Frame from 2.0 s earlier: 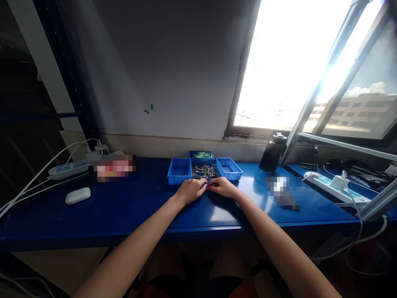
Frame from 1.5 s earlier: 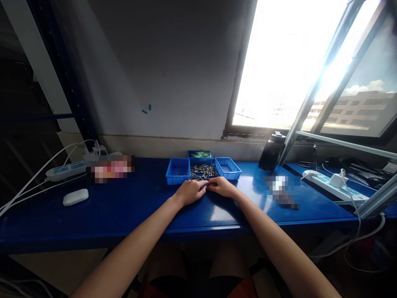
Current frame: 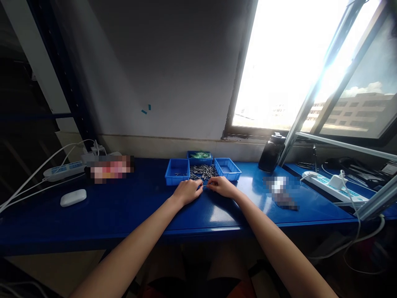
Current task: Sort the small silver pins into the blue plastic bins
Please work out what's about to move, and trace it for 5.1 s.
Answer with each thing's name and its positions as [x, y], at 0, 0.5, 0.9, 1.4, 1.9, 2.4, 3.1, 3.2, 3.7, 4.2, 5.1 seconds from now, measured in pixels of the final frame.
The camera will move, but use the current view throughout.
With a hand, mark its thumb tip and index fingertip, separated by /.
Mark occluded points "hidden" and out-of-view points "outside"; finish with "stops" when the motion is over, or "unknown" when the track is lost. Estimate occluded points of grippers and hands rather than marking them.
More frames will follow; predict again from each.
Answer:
left hand: [204, 187]/[202, 187] [204, 187]/[201, 187] [203, 188]/[201, 186] [203, 188]/[202, 187] [204, 188]/[202, 187] [204, 188]/[201, 187] [206, 187]/[208, 183] [207, 188]/[209, 182] [204, 184]/[205, 181] [204, 187]/[202, 187] [183, 170]/[185, 165]

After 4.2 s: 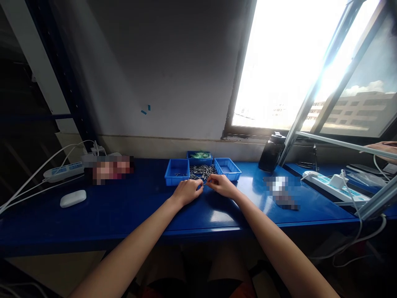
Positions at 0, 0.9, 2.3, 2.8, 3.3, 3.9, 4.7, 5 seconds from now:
left hand: [204, 187]/[202, 187] [183, 170]/[185, 165] [200, 187]/[199, 182] [200, 186]/[199, 186] [202, 187]/[199, 187] [203, 187]/[201, 186] [206, 187]/[206, 182] [205, 185]/[205, 181]

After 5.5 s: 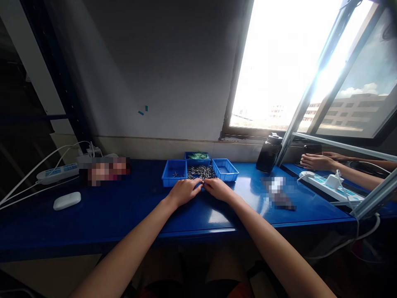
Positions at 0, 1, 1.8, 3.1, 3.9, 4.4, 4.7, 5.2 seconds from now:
left hand: [202, 186]/[203, 182] [203, 188]/[204, 184] [200, 187]/[197, 186] stops

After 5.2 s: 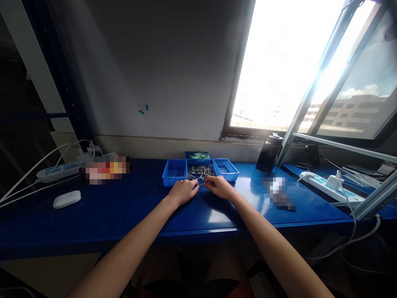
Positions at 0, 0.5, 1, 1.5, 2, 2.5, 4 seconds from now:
left hand: [200, 188]/[197, 187] [203, 189]/[205, 181] [204, 191]/[207, 183] [199, 186]/[198, 185] [201, 190]/[199, 189] [199, 187]/[197, 186] [200, 189]/[198, 189]

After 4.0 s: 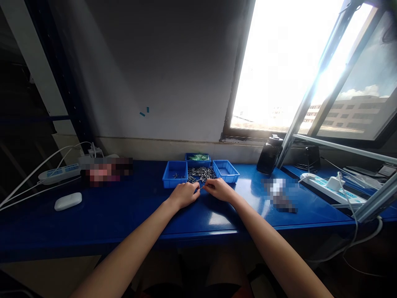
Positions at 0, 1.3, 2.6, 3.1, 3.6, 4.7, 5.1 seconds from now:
left hand: [200, 191]/[198, 191] [199, 188]/[198, 185] [201, 186]/[201, 182] [205, 191]/[208, 185] [201, 190]/[199, 189] [204, 191]/[208, 185] [204, 192]/[208, 186]

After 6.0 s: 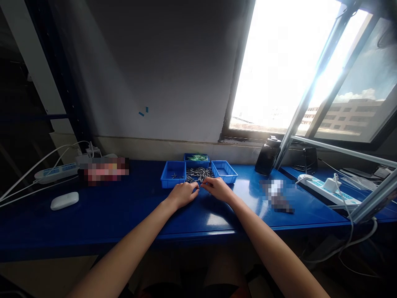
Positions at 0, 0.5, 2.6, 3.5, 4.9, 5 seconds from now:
left hand: [199, 190]/[198, 190] [202, 190]/[205, 184] [194, 190]/[190, 193] [198, 192]/[196, 192] stops

